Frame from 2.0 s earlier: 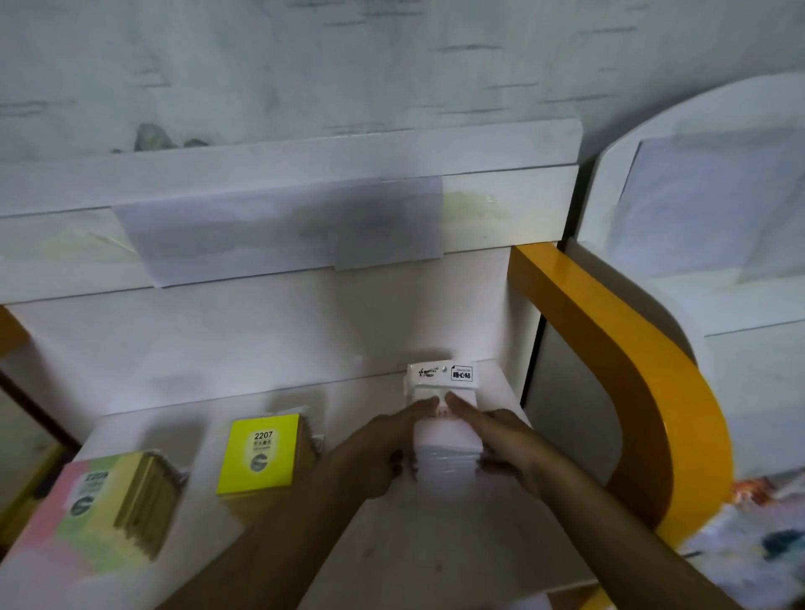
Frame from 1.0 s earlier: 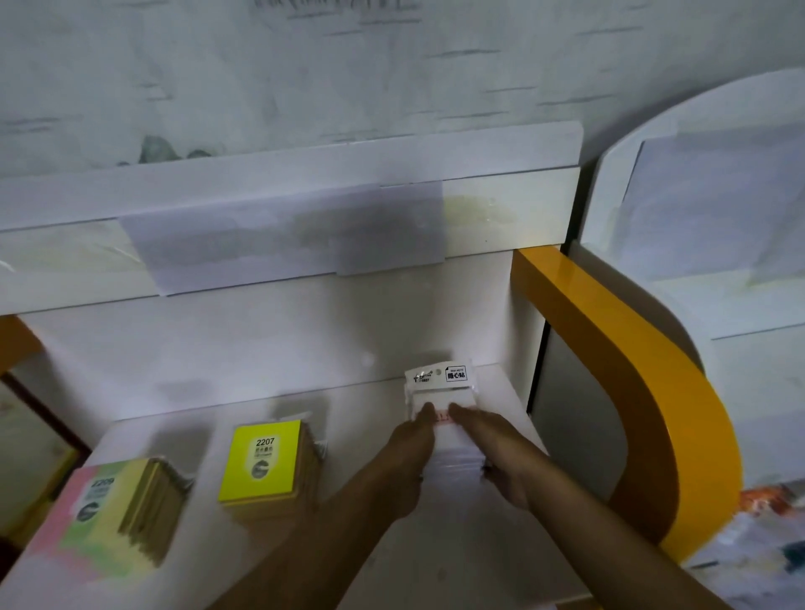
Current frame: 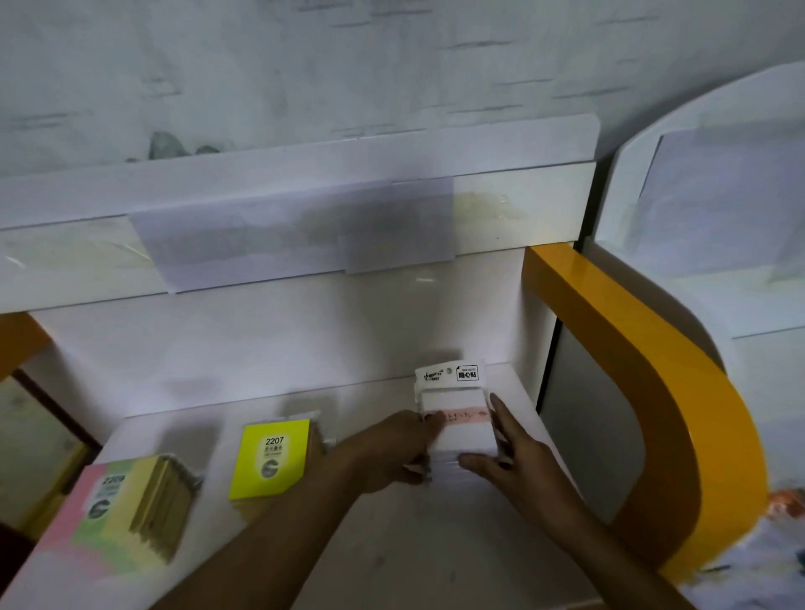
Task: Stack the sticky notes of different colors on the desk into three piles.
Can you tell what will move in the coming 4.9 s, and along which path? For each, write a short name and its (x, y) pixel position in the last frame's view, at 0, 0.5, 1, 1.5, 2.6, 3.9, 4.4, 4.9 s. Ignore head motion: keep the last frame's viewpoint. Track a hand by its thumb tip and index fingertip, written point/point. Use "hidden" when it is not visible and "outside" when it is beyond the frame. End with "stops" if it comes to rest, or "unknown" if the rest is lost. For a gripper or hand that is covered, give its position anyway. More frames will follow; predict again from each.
stack of pink, green and yellow striped sticky notes: (123, 511) (123, 511) (123, 511) (123, 511) (99, 529) (113, 524) (113, 514) (113, 514)
left hand: (443, 411)/(447, 431) (442, 417)/(462, 418) (395, 396)/(391, 371) (83, 468)/(83, 445) (82, 484)/(110, 507) (89, 490)/(121, 496) (140, 407)/(157, 378) (267, 437)/(284, 464)
right hand: (463, 459)/(481, 390) (455, 448)/(467, 396) (458, 383)/(466, 339) (129, 459)/(152, 417) (109, 486)/(101, 518) (97, 485)/(127, 496) (177, 375)/(210, 349) (289, 433)/(315, 437)

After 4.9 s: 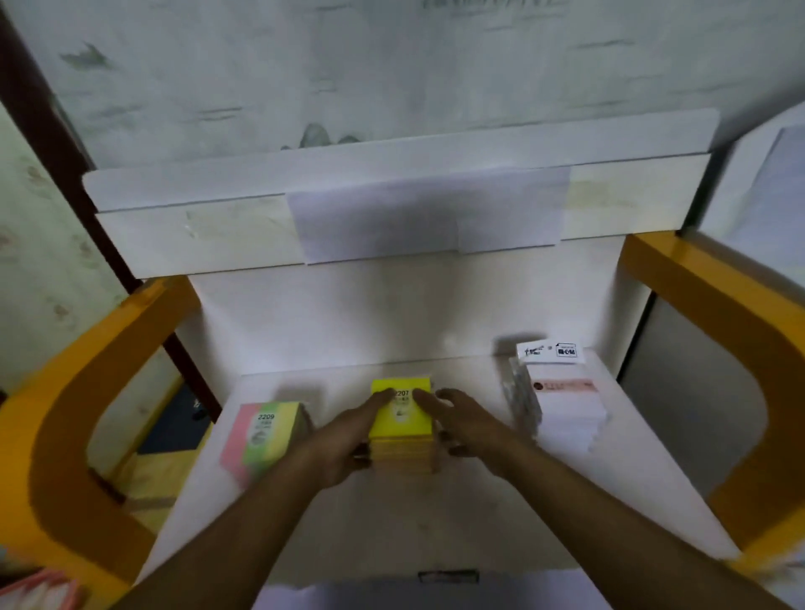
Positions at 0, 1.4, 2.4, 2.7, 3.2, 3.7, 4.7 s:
stack of yellow sticky note packs: (402, 424) (419, 433) (419, 430) (416, 437) (419, 442) (413, 441) (411, 431)
left hand: (396, 390)/(403, 417) (409, 406)/(396, 395) (432, 466)/(406, 411) (431, 460)/(415, 433) (428, 458)/(428, 451) (413, 401)/(422, 432) (409, 392)/(372, 354)
right hand: (416, 387)/(426, 397) (410, 414)/(411, 400) (409, 493)/(426, 412) (404, 495)/(421, 413) (399, 430)/(400, 442) (409, 409)/(407, 435) (414, 375)/(446, 352)

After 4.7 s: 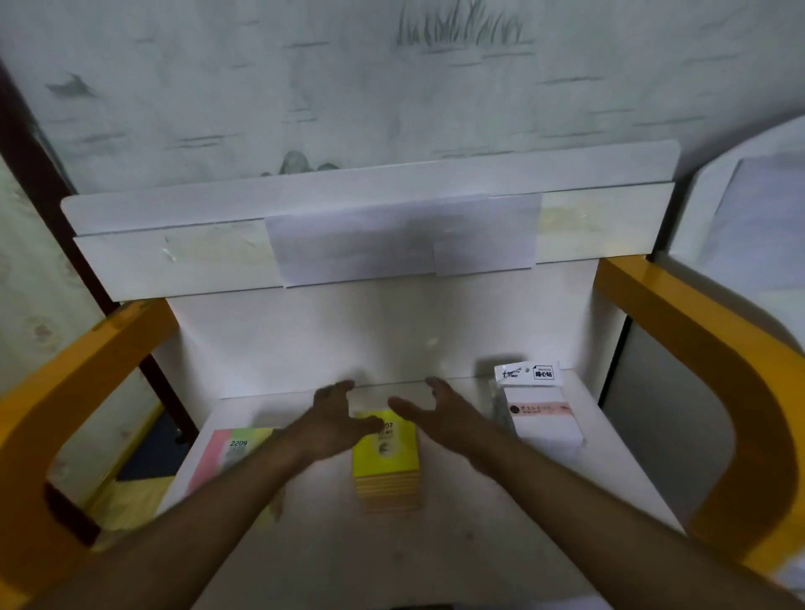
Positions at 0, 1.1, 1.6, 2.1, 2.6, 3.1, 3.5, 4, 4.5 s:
stack of white sticky note packs: (537, 414) (548, 439) (564, 440) (572, 467) (585, 476) (576, 470) (561, 439) (553, 437) (549, 439)
left hand: (385, 416)/(350, 377) (528, 421)/(534, 447) (550, 444)/(530, 414) (566, 515)/(543, 433) unknown
right hand: (389, 399)/(424, 375) (548, 411)/(540, 433) (560, 437)/(555, 403) (559, 509)/(555, 456) (590, 561)/(564, 485) (578, 534)/(549, 491) (549, 433)/(542, 432) (549, 398)/(549, 444) (543, 414)/(541, 433)

